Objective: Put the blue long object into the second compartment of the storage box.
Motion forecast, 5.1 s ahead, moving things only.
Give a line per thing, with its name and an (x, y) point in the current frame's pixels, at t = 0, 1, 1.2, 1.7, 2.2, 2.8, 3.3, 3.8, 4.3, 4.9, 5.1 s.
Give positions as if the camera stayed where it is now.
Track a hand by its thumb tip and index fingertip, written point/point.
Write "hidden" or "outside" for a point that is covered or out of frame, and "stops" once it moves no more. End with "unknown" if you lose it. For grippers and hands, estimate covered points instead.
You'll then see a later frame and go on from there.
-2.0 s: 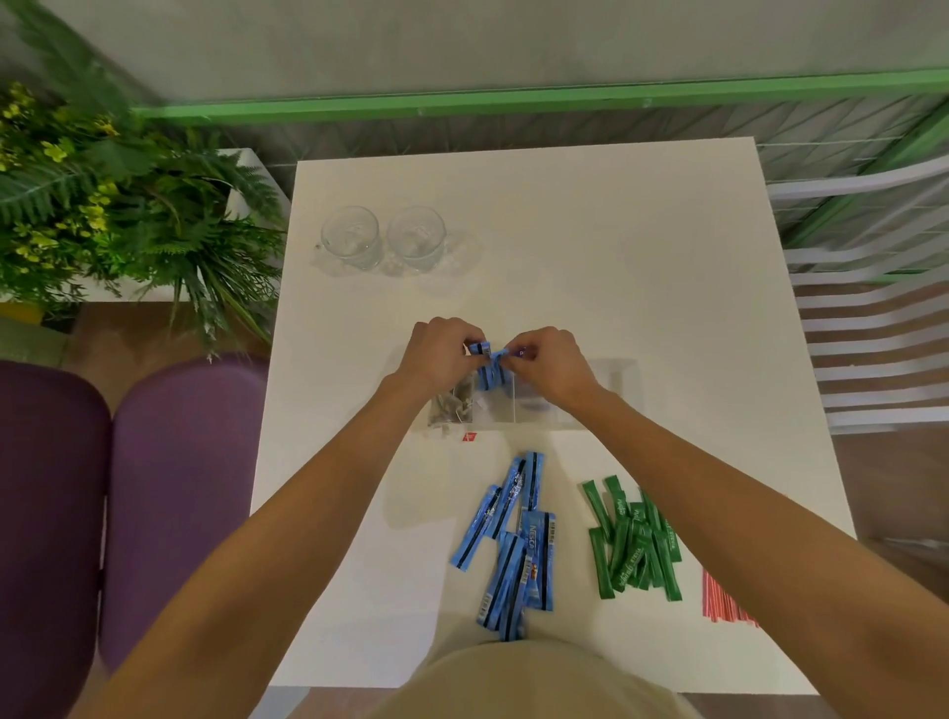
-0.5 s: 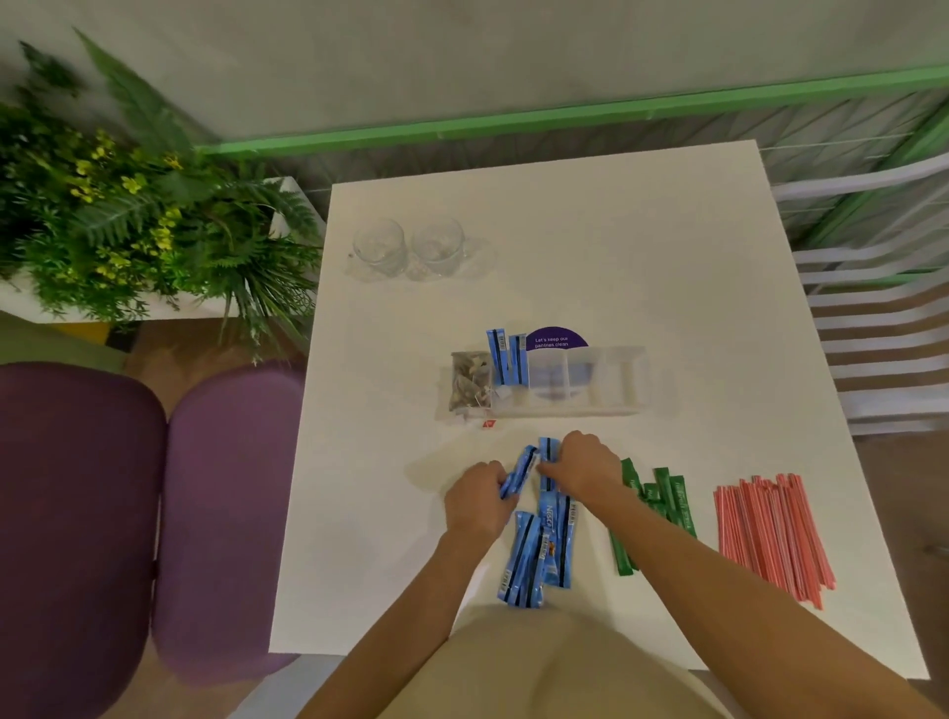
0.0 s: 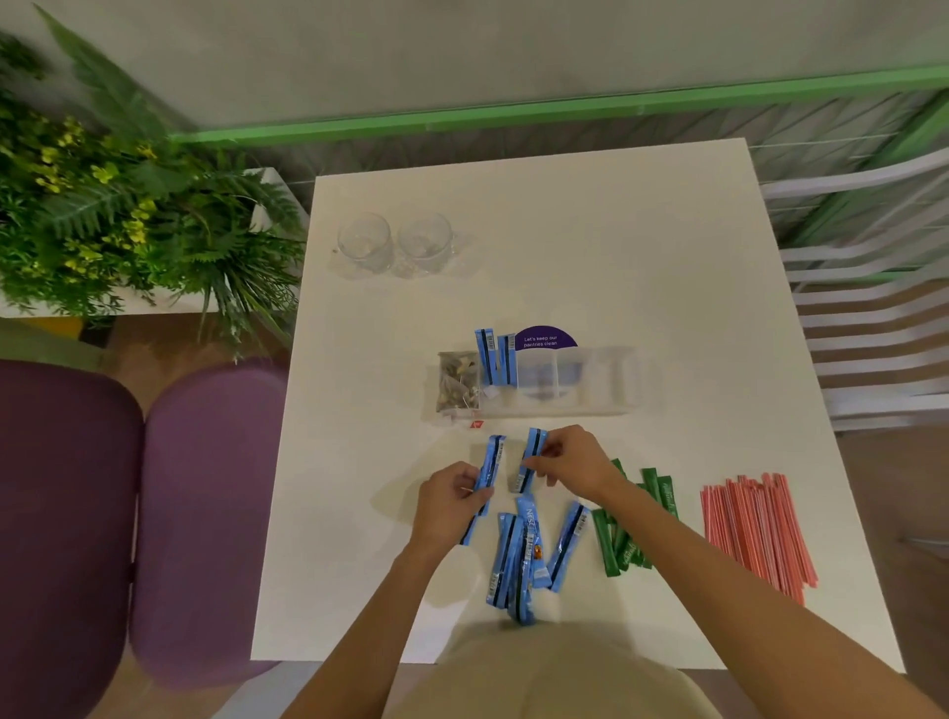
blue sachet: (529, 460) (486, 373) (486, 373) (496, 364) (496, 364) (496, 364) hidden hidden hidden hidden hidden
blue sachet: (491, 467) (483, 457) (483, 460) (486, 459) (500, 432) (507, 358) (510, 362) (509, 363) (509, 363) hidden hidden
blue sachet: (474, 511) (469, 505) (469, 508) (475, 507) (493, 490) (484, 437) (493, 365) (490, 366) (505, 378) stops
blue sachet: (500, 557) (500, 557) (500, 557) (500, 557) (500, 557) (500, 557) (500, 557) (500, 557) (500, 557) (507, 543) (505, 539)
left hand: (492, 489)/(482, 483) (488, 479)/(477, 475) (487, 484)/(475, 478) (493, 482)/(482, 477) (508, 458)/(501, 452) (477, 417)/(475, 413) (482, 352)/(485, 346) (482, 354)/(482, 338) (488, 508)/(491, 500) (514, 554)/(508, 548) (511, 546)/(507, 542)
right hand: (527, 462)/(544, 474) (488, 376)/(497, 384) (490, 370)/(499, 377) (505, 370)/(514, 353) (497, 438)/(512, 448) (514, 361)/(524, 370) (523, 363)/(528, 349) (570, 451)/(574, 462) (564, 535)/(587, 570) (558, 531)/(568, 554) (561, 528)/(568, 549)

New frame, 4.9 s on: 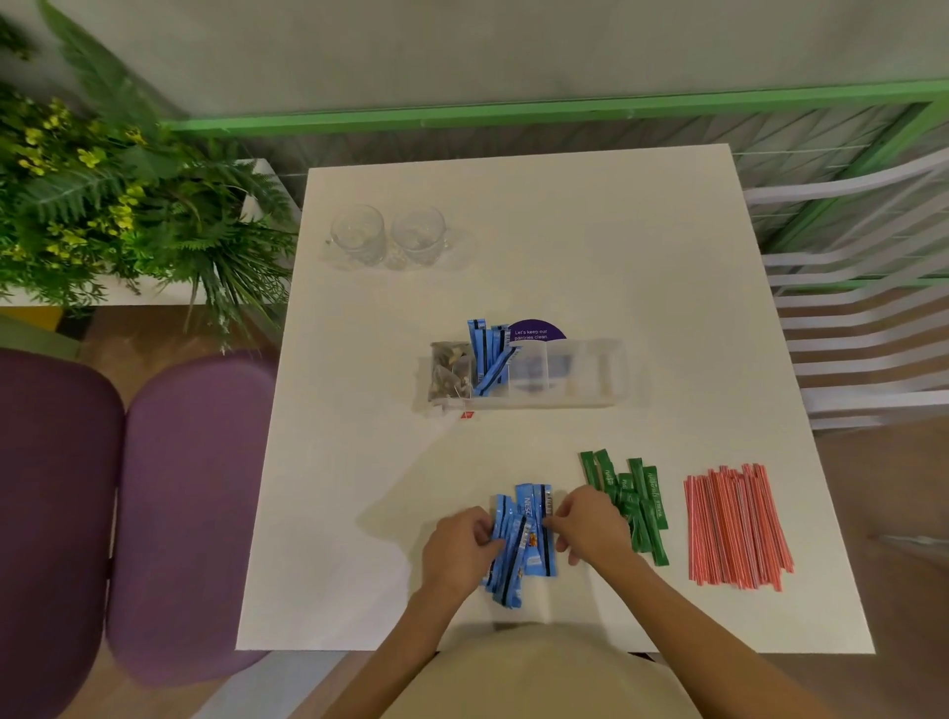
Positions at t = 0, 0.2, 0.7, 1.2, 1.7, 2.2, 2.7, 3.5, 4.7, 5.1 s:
blue sachet: (497, 531) (494, 527) (495, 467) (482, 362) (484, 361) hidden hidden hidden hidden hidden
blue sachet: (546, 529) (546, 529) (547, 533) (541, 523) (547, 488) (542, 396) (513, 350) (496, 363) stops
left hand: (503, 541)/(497, 535) (500, 533)/(497, 529) (496, 471)/(491, 453) (480, 358)/(477, 352) (485, 357)/(479, 358) (520, 350)/(521, 331) (489, 344)/(490, 338) (479, 391)/(487, 379) (494, 541)/(494, 532) (490, 528)/(489, 521)
right hand: (546, 518)/(556, 541) (549, 516)/(556, 536) (551, 517)/(554, 532) (531, 520)/(554, 523) (542, 495)/(555, 496) (542, 403)/(546, 405) (513, 356)/(515, 359) (523, 383)/(526, 352) (522, 545)/(526, 547) (535, 537)/(534, 540)

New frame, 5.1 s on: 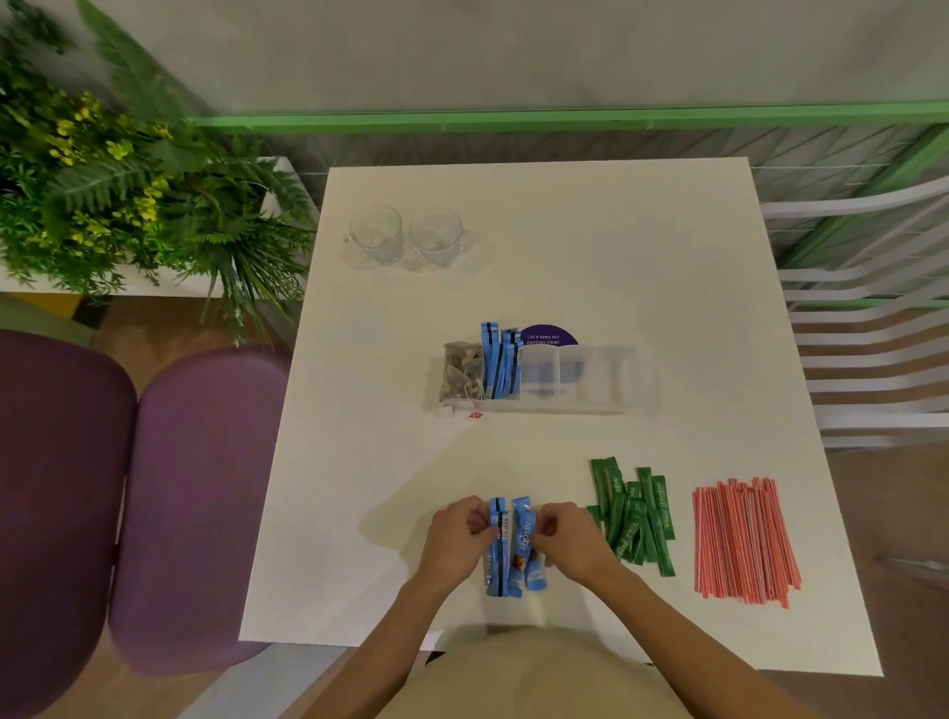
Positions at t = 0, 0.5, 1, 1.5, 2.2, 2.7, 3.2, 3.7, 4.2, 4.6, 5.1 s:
blue sachet: (522, 535) (525, 518) (518, 375) (512, 369) (513, 373) hidden hidden hidden hidden hidden hidden
blue sachet: (507, 553) (507, 528) (504, 518) (501, 502) (513, 479) (512, 374) (507, 363) (509, 365) hidden hidden hidden
blue sachet: (495, 546) (488, 514) (489, 503) (483, 490) (493, 476) (478, 458) (461, 420) (484, 364) (507, 370) (514, 373) (516, 374)
left hand: (496, 531)/(496, 524) (500, 510)/(496, 501) (500, 499)/(496, 491) (495, 485)/(491, 480) (501, 468)/(501, 461) (481, 448)/(480, 446) (463, 412)/(463, 411) (479, 365)/(480, 354) (507, 365)/(496, 363) (507, 366)/(509, 357) (527, 358)/(530, 355)
right hand: (541, 542)/(540, 544) (544, 511)/(539, 505) (532, 371)/(536, 368) (522, 370)/(524, 373) (514, 494)/(517, 490) (514, 373)/(512, 377) (503, 359)/(502, 360) (522, 381)/(511, 370) (558, 439)/(550, 434) (529, 531)/(534, 501) (536, 532)/(537, 508)

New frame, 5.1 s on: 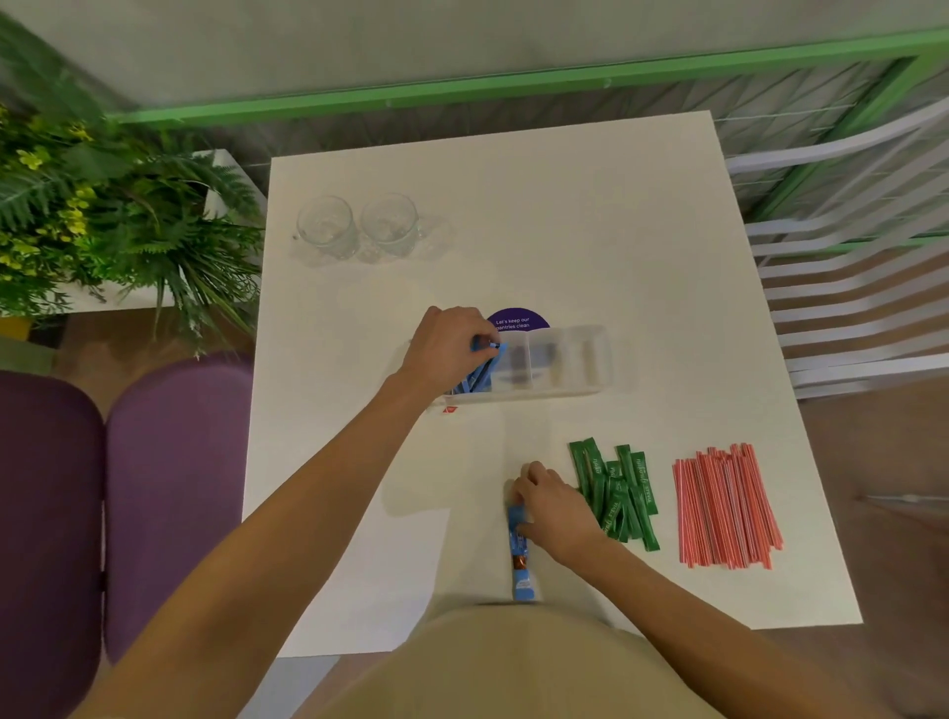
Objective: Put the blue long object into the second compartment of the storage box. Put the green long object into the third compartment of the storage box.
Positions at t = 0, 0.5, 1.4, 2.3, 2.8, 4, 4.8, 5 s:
blue sachet: (520, 553) (508, 451) (477, 361) stops
green sachet: (580, 522) (580, 522) (580, 522) (580, 522) (586, 525) (582, 534) (525, 493) (518, 481)
green sachet: hidden hidden hidden (608, 515) (617, 519) (600, 528) (536, 492) (527, 480)
left hand: (493, 349)/(496, 346) (473, 359)/(474, 349) (450, 367)/(458, 355) (496, 469)/(507, 468) (591, 512)/(576, 490) (601, 526)/(589, 500) (543, 491)/(532, 477) (534, 478)/(526, 465)
right hand: (520, 522)/(520, 497) (516, 435)/(516, 435) (489, 361)/(481, 361) (610, 435)/(612, 441) (614, 500)/(642, 530) (594, 505)/(600, 512) (570, 441)/(572, 434) (553, 448)/(561, 444)

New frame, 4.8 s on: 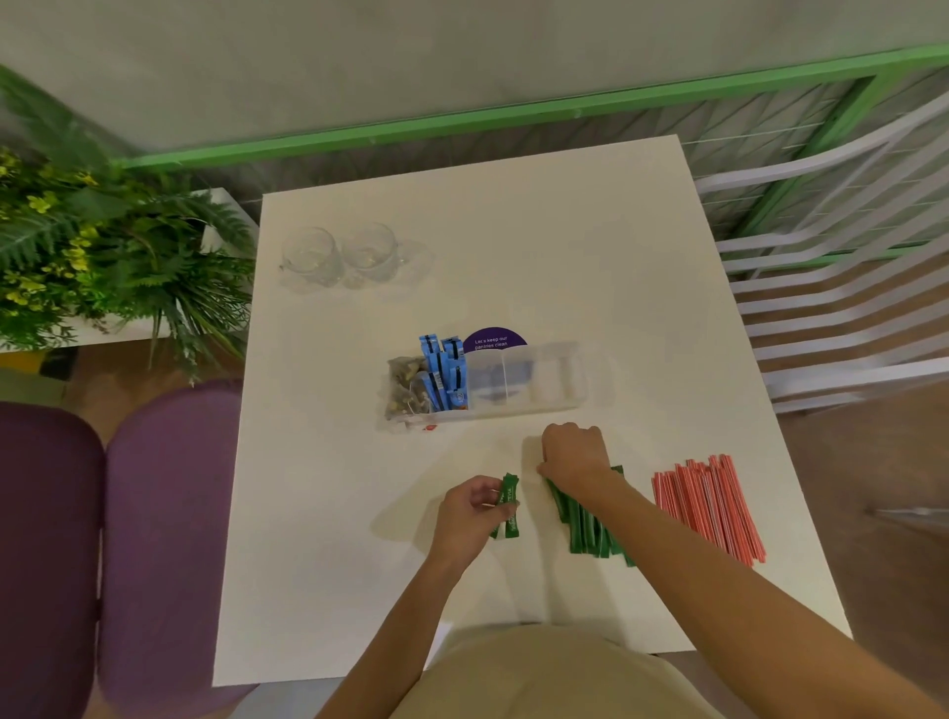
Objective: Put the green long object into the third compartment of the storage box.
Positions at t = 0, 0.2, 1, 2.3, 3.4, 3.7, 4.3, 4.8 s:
green sachet: (500, 508) (493, 496) (477, 473) (481, 370) (475, 358) (475, 361) stops
green sachet: (510, 507) (502, 495) (487, 471) (488, 360) stops
green sachet: (558, 498) (550, 491) (471, 359) (513, 347) (495, 353) (494, 357) stops
green sachet: (575, 523) (575, 523) (575, 523) (575, 523) (575, 523) (575, 523) (575, 523) (557, 540)
left hand: (519, 506)/(509, 492) (510, 493)/(502, 481) (493, 469)/(486, 458) (492, 348)/(492, 346) (471, 340)/(484, 340) (471, 335)/(485, 333) (528, 478)/(541, 476) (550, 532)/(552, 529)
right hand: (549, 456)/(552, 449) (532, 463)/(540, 459) (481, 347)/(478, 345) (517, 332)/(516, 330) (504, 348)/(502, 345) (506, 352)/(502, 347) (575, 419)/(575, 430) (575, 506)/(600, 510)

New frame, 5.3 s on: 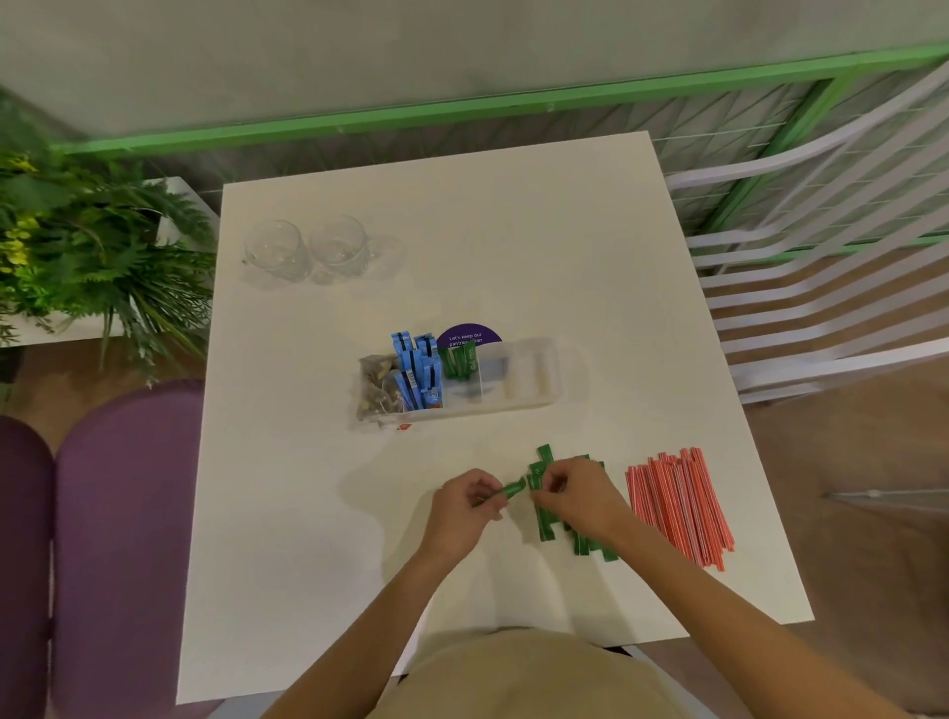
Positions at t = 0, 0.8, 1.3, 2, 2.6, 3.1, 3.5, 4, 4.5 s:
green sachet: (504, 492) (458, 350) (455, 360) hidden hidden hidden hidden hidden hidden
green sachet: (540, 495) (473, 351) (470, 360) hidden hidden hidden hidden hidden hidden
green sachet: hidden (543, 486) (543, 486) (543, 486) (544, 494) (545, 496) (509, 484) (456, 382) (452, 367)
green sachet: (547, 463) (547, 463) (547, 463) (547, 463) (551, 473) (562, 480) (497, 368) (461, 362) (468, 366)
left hand: (505, 502)/(501, 496) (467, 327)/(466, 325) (449, 344)/(449, 344) (480, 353)/(480, 359) (531, 480)/(528, 461) (536, 488)/(532, 477) (517, 494)/(506, 482) (444, 372)/(450, 370) (445, 340)/(444, 355)
right hand: (537, 495)/(547, 503) (480, 332)/(481, 337) (475, 357)/(472, 352) (533, 361)/(537, 374) (552, 485)/(566, 486) (553, 471)/(564, 472) (510, 364)/(507, 363) (470, 367)/(461, 365) (465, 358)/(457, 359)

